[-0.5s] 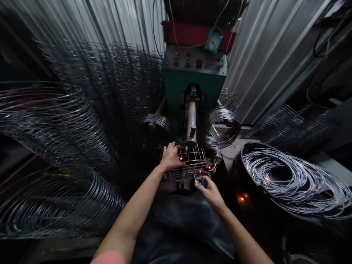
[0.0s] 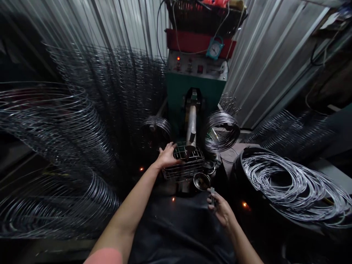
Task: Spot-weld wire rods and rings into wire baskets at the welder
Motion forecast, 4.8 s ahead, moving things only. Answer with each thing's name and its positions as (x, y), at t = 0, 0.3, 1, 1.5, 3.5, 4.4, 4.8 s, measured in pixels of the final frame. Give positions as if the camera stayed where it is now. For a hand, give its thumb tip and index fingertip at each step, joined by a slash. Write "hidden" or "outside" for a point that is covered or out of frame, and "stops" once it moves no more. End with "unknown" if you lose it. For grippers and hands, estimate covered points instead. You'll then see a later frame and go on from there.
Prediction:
round wire grid jig: (184, 161) (182, 161) (183, 183) (186, 179) (182, 158) (182, 163) (179, 181)
welded wire basket: (184, 161) (182, 161) (183, 183) (186, 179) (182, 158) (182, 163) (179, 181)
left hand: (181, 163)/(176, 145) (171, 168)/(160, 150) (178, 190)/(174, 168) (180, 184)/(179, 163) (174, 170)/(161, 153) (173, 168)/(163, 157) (173, 192)/(172, 167)
right hand: (210, 193)/(210, 191) (215, 195)/(213, 193) (185, 184)/(182, 184) (188, 186)/(183, 183) (214, 207)/(213, 204) (213, 209)/(213, 207) (196, 205)/(190, 205)

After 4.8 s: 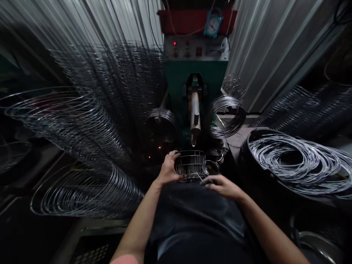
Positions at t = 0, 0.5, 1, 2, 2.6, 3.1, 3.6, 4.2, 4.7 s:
round wire grid jig: (188, 166) (189, 168) (190, 165) (192, 160) (190, 150) (192, 157) (193, 163) stops
welded wire basket: (188, 166) (189, 168) (190, 165) (192, 160) (190, 150) (192, 157) (193, 163) (193, 159) (192, 158)
left hand: (183, 175)/(180, 154) (185, 174)/(184, 153) (186, 170)/(184, 150) (189, 156)/(186, 141) (188, 150)/(182, 137) (188, 154)/(184, 140) (191, 163)/(187, 146) (190, 141)/(186, 145) (186, 143)/(186, 141)
right hand: (205, 185)/(200, 185) (192, 171)/(188, 169) (196, 171)/(189, 168) (195, 155)/(191, 151) (211, 186)/(209, 186) (211, 196)/(210, 199) (213, 204)/(212, 208) (198, 140)/(198, 143) (197, 138)/(199, 140)

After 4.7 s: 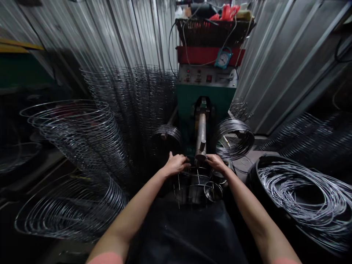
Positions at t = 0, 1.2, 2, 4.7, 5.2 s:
round wire grid jig: (195, 185) (188, 198) (181, 219) (211, 241) (211, 241)
welded wire basket: (195, 182) outside (48, 211) hidden hidden
wire ring: hidden hidden hidden (344, 192) (310, 185)
left hand: (189, 164)/(190, 162) outside (78, 210)/(89, 203) unknown
right hand: (202, 159)/(203, 161) (190, 183)/(192, 181) (183, 203)/(187, 201) outside (335, 191)/(325, 181)

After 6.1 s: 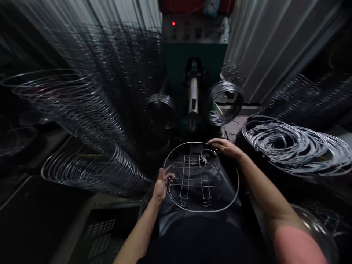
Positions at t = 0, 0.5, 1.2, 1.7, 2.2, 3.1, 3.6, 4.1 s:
round wire grid jig: (195, 180) (193, 180) (193, 182) (192, 182) (190, 182) (189, 185) (193, 175) (193, 175)
wire ring: (201, 177) (192, 180) (192, 181) (191, 182) (190, 182) (190, 185) hidden hidden
left hand: (162, 167)/(172, 166) (168, 169)/(168, 167) (170, 171)/(171, 169) (170, 174)/(170, 170) (166, 188)/(168, 173) (165, 188)/(165, 167) (171, 150)/(169, 144) (176, 133)/(175, 127)
right hand: (212, 144)/(207, 144) (214, 156)/(212, 157) (217, 177)/(215, 170) (216, 178)/(214, 171) (215, 183)/(214, 173) (219, 175)/(218, 169) unknown

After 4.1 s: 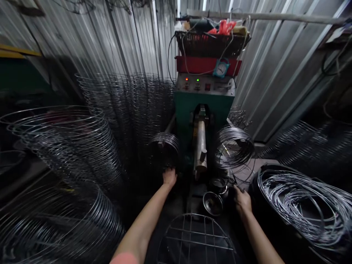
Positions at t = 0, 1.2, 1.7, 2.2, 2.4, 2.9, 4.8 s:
round wire grid jig: (197, 241) (197, 241) (194, 253) (194, 257) (194, 257) (192, 261) outside
wire ring: (235, 161) (233, 167) outside outside outside outside hidden
wire ring: (164, 155) (125, 194) outside outside outside outside hidden
left hand: (176, 175)/(175, 167) (128, 178)/(132, 170) (154, 236)/(160, 234) (160, 248)/(163, 229) (162, 244)/(165, 228) (162, 249)/(165, 231) (97, 247)/outside
right hand: (233, 183)/(235, 187) (283, 197)/(278, 193) (234, 258)/(229, 245) (232, 259)/(228, 243) (230, 262)/(228, 247) outside/(226, 246) (251, 256)/(241, 232)

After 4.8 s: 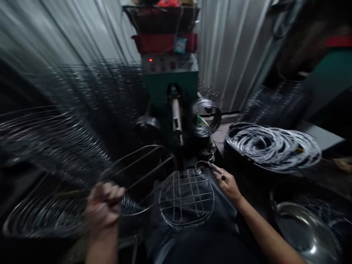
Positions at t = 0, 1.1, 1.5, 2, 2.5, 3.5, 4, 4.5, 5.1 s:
round wire grid jig: (186, 198) (183, 196) (184, 196) (184, 198) (184, 196) (183, 201) (180, 173) (179, 167) (178, 163)
wire ring with cross rods: (137, 180) (183, 194) (184, 194) (184, 196) (184, 195) (184, 201) (180, 173) (179, 167) (178, 163)
left hand: (111, 184)/(112, 196) (159, 188)/(159, 182) (160, 190)/(162, 182) (160, 190)/(162, 184) (161, 179)/(158, 170) (184, 188)/(189, 178) (174, 179)/(174, 155) (180, 176)/(178, 154) (178, 170)/(176, 149)
right hand: (214, 173)/(209, 165) (205, 176)/(201, 173) (206, 176)/(202, 173) (207, 184)/(205, 177) (215, 172)/(214, 168) (213, 186)/(211, 186) (204, 183)/(200, 180) (185, 169)/(182, 169) (183, 166)/(181, 166)

